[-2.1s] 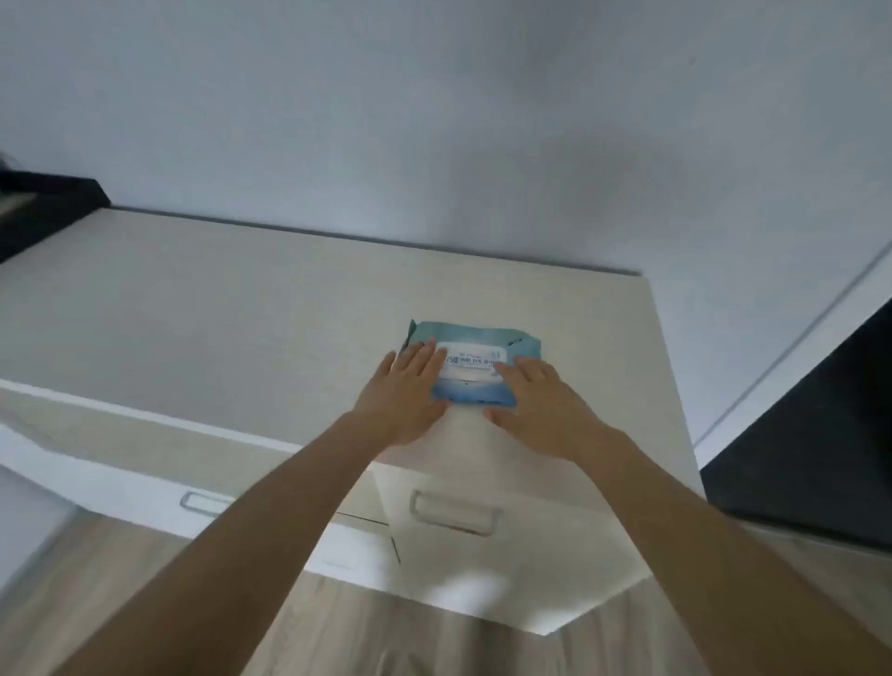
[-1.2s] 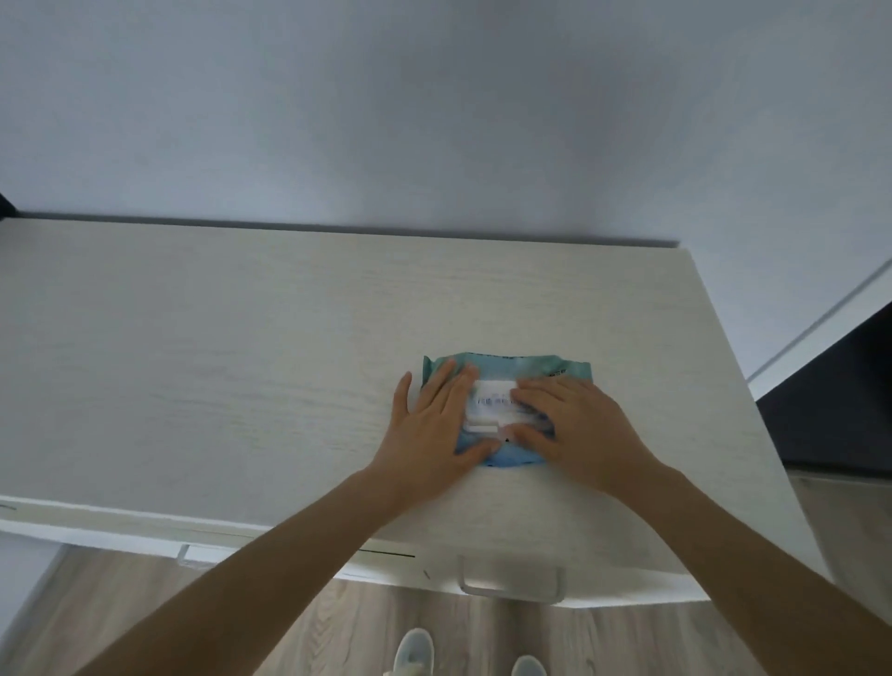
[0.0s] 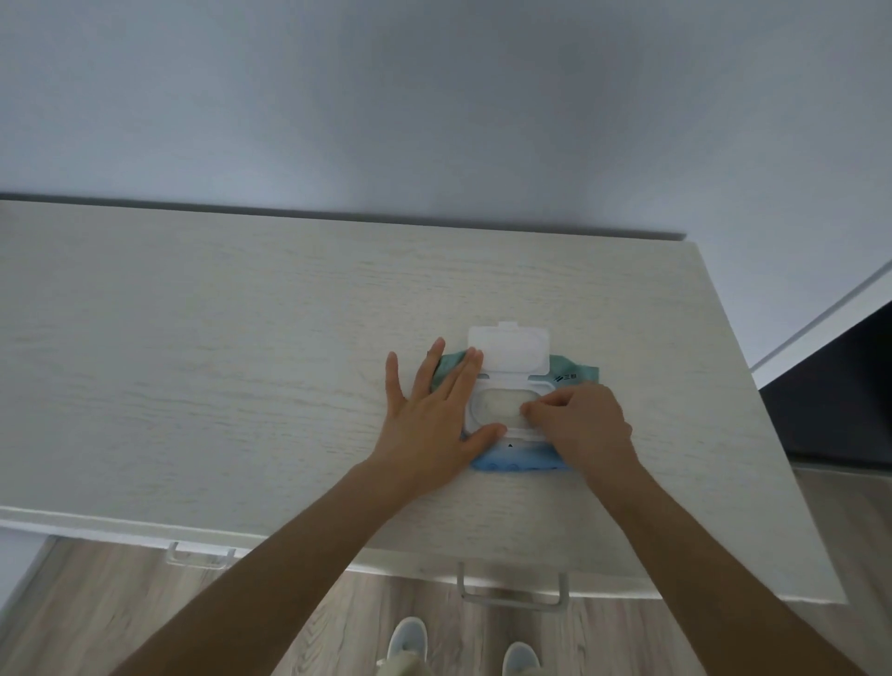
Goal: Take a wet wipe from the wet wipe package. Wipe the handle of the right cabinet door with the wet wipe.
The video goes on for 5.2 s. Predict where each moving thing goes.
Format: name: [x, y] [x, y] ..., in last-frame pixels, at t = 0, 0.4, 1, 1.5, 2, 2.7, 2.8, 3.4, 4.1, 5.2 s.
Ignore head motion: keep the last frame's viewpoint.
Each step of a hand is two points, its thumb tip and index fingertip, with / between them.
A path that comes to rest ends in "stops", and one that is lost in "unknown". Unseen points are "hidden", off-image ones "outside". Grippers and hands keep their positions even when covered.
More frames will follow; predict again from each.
blue wet wipe package: [511, 413] [514, 411] [506, 412] [506, 413] [507, 413] [509, 413] [510, 414] [507, 411] [512, 412] [443, 388]
white wet wipe: hidden hidden hidden hidden [489, 406] [502, 396] [496, 404] [527, 404] [596, 395] [651, 437]
left hand: [502, 422]/[473, 340] [509, 389]/[483, 332] [492, 417]/[488, 374] [494, 421]/[488, 379] [496, 419]/[487, 377] [497, 420]/[490, 374] [498, 420]/[492, 375] [495, 418]/[486, 377] [548, 464]/[532, 395] [495, 426]/[462, 375]
right hand: [524, 402]/[525, 418] [522, 377]/[522, 381] [500, 404]/[503, 409] [516, 403]/[509, 405] [497, 394]/[501, 402] [509, 377]/[501, 374] [494, 398]/[482, 393] [550, 380]/[546, 375] [619, 415]/[616, 402] [651, 447]/[676, 457]

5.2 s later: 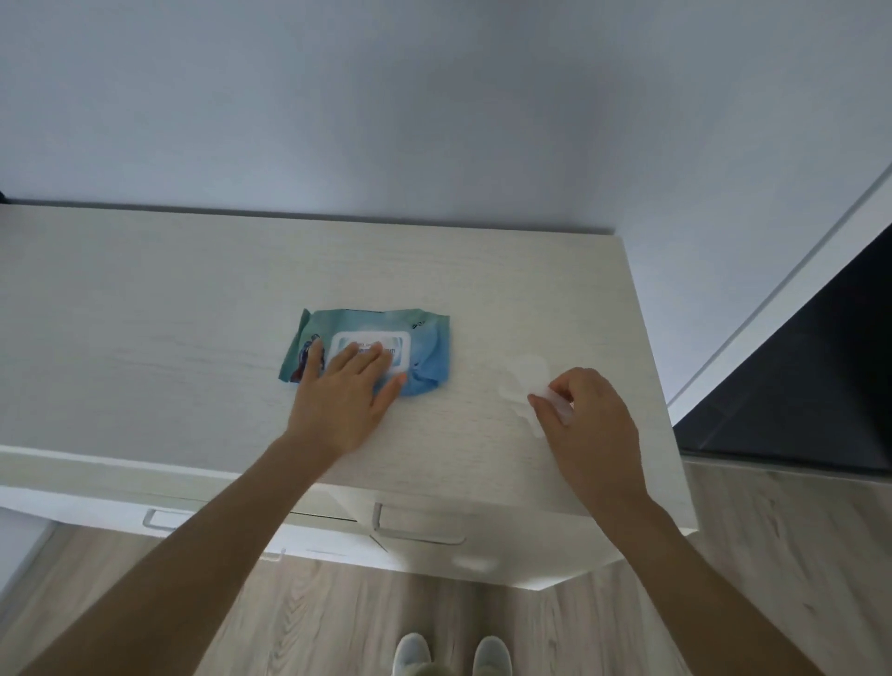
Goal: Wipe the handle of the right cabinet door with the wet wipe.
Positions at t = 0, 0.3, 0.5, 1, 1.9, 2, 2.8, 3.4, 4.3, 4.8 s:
white wet wipe: [532, 386] [523, 419] [527, 429] [515, 422] [516, 439] [520, 447] [523, 437] [522, 444] [440, 572] [473, 554]
left hand: [400, 377]/[390, 344] [493, 398]/[498, 365] [525, 433]/[521, 378] [503, 408]/[500, 373] [514, 456]/[505, 410] [513, 452]/[506, 419] [510, 413]/[506, 410] [458, 443]/[449, 425] [335, 562]/[345, 487] [412, 510]/[356, 462]
right hand: [533, 395]/[552, 403] [549, 391]/[540, 392] [528, 424]/[531, 389] [530, 409]/[544, 410] [522, 447]/[523, 412] [522, 444]/[522, 430] [540, 432]/[529, 415] [521, 441]/[524, 431] [438, 553]/[434, 575] [474, 546]/[466, 559]

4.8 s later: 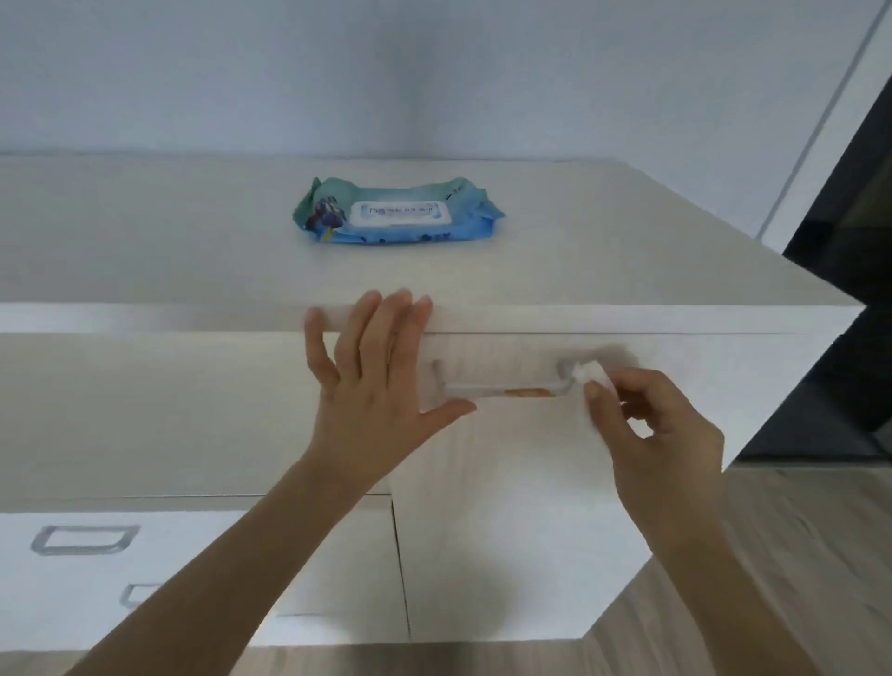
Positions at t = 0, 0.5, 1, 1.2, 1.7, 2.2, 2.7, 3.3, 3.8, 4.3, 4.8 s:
white wet wipe: [594, 383] [574, 398] [565, 387] [566, 384] [565, 399] [562, 403] [558, 413] [551, 412] [544, 410] [553, 401] [555, 399]
right hand: [588, 383]/[590, 382] [578, 393]/[578, 370] [572, 387]/[572, 359] [579, 384]/[596, 360] [574, 388]/[595, 370] [569, 394]/[575, 376] [573, 389]/[583, 379] [559, 400]/[573, 382] [560, 395]/[569, 380] [563, 389]/[570, 372] [567, 395]/[575, 373]

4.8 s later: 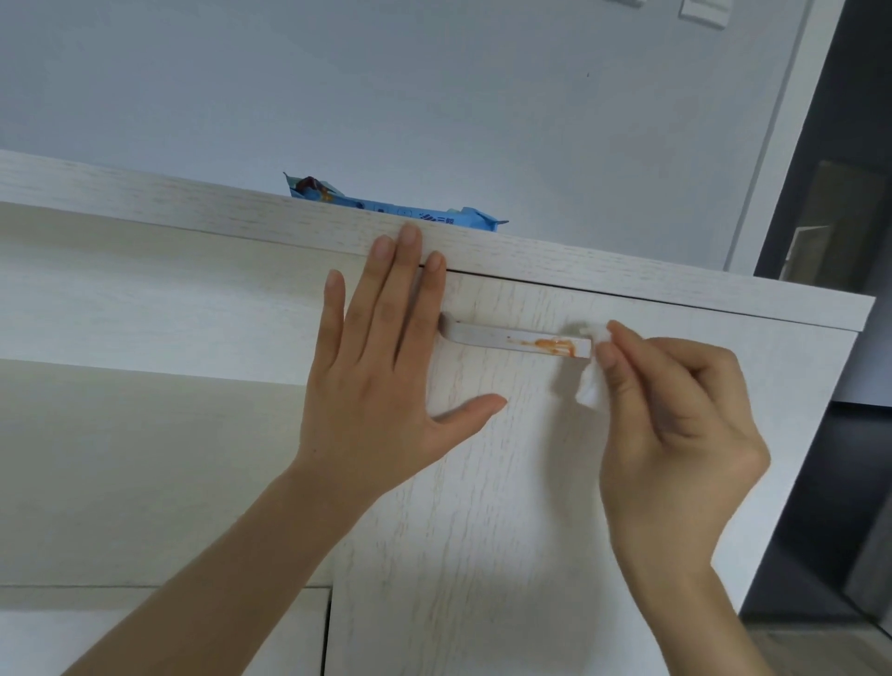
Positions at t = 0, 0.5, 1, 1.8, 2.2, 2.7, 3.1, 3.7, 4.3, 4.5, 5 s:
white wet wipe: [592, 365] [581, 370] [580, 365] [549, 375] [555, 374] [533, 378] [517, 378] [544, 364] [479, 372] [483, 369] [459, 372]
left hand: [499, 365]/[418, 246] [501, 366]/[419, 248] [499, 366]/[417, 247] [501, 367]/[419, 248] [500, 367]/[417, 247] [501, 369]/[419, 249] [498, 361]/[419, 246] [487, 377]/[417, 249] [481, 371]/[421, 255] [484, 370]/[421, 255] [473, 360]/[421, 253]
right hand: [609, 355]/[617, 324] [593, 356]/[609, 327] [588, 349]/[601, 319] [569, 361]/[587, 331] [571, 359]/[600, 331] [558, 360]/[582, 331] [548, 358]/[567, 327] [564, 345]/[585, 312] [515, 353]/[527, 321] [518, 346]/[526, 316] [475, 345]/[480, 338]

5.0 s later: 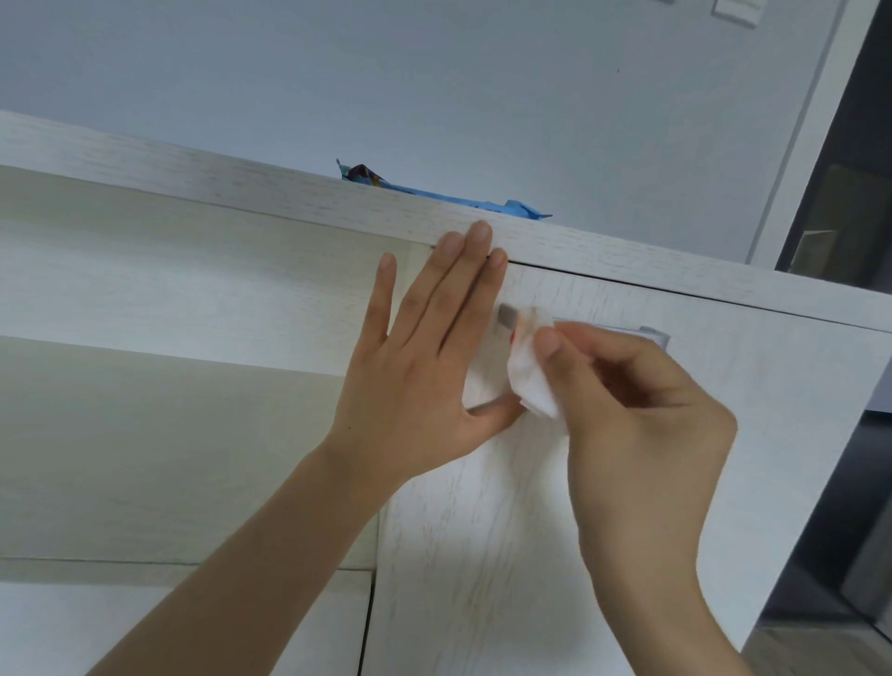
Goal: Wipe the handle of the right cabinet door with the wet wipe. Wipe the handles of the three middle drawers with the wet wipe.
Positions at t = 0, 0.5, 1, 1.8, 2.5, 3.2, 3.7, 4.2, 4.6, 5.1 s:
white wet wipe: [530, 362] [621, 372] [613, 326] [606, 319] [605, 211] [496, 24] outside outside outside outside
left hand: [532, 351]/[484, 244] [536, 372]/[482, 242] [535, 373]/[478, 243] [536, 376]/[477, 243] [489, 358]/[471, 249] [235, 59]/[251, 25] outside outside outside outside
right hand: [545, 336]/[554, 329] [641, 331]/[648, 346] [626, 283]/[626, 283] [605, 265]/[583, 290] [600, 188]/[607, 152] outside/[473, 25] outside outside outside outside

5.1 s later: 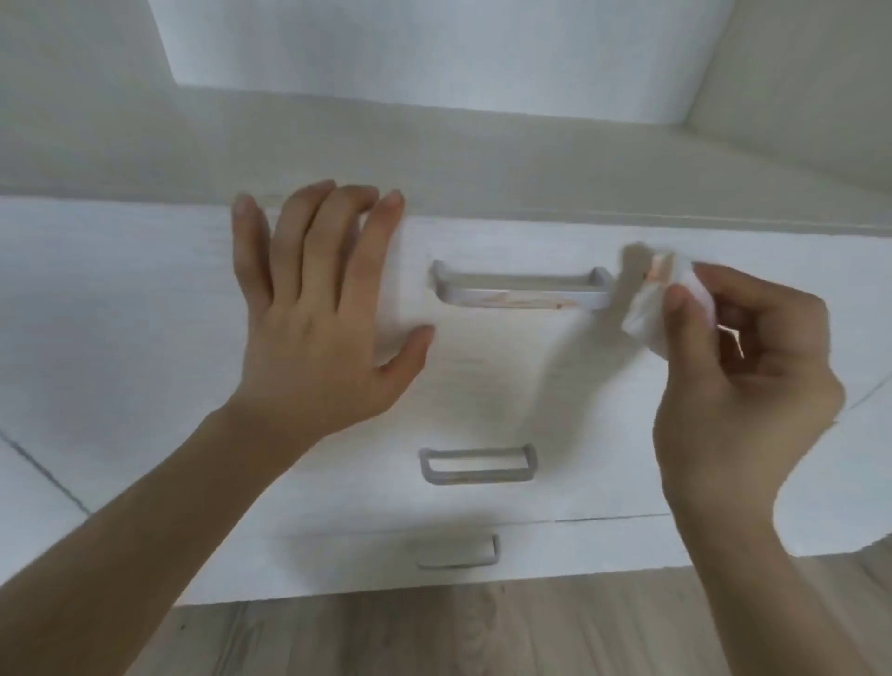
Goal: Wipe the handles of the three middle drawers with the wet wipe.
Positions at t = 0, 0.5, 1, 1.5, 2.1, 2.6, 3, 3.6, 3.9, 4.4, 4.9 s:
white wet wipe: [661, 301] [638, 292] [611, 328] [633, 340] [602, 328] [581, 341] [625, 350] [625, 326] [591, 344] [560, 341] [542, 345]
left hand: [424, 300]/[372, 195] [405, 316]/[371, 188] [414, 327]/[370, 192] [433, 322]/[373, 187] [434, 321]/[369, 188] [435, 322]/[374, 185] stops
right hand: [687, 282]/[702, 269] [665, 278]/[666, 247] [622, 293]/[641, 272] [661, 301]/[675, 290] [618, 304]/[631, 271] [604, 305]/[604, 271] [666, 326]/[669, 294] [668, 292]/[665, 268] [630, 307]/[604, 292] [581, 313]/[593, 288] [560, 308]/[565, 303]

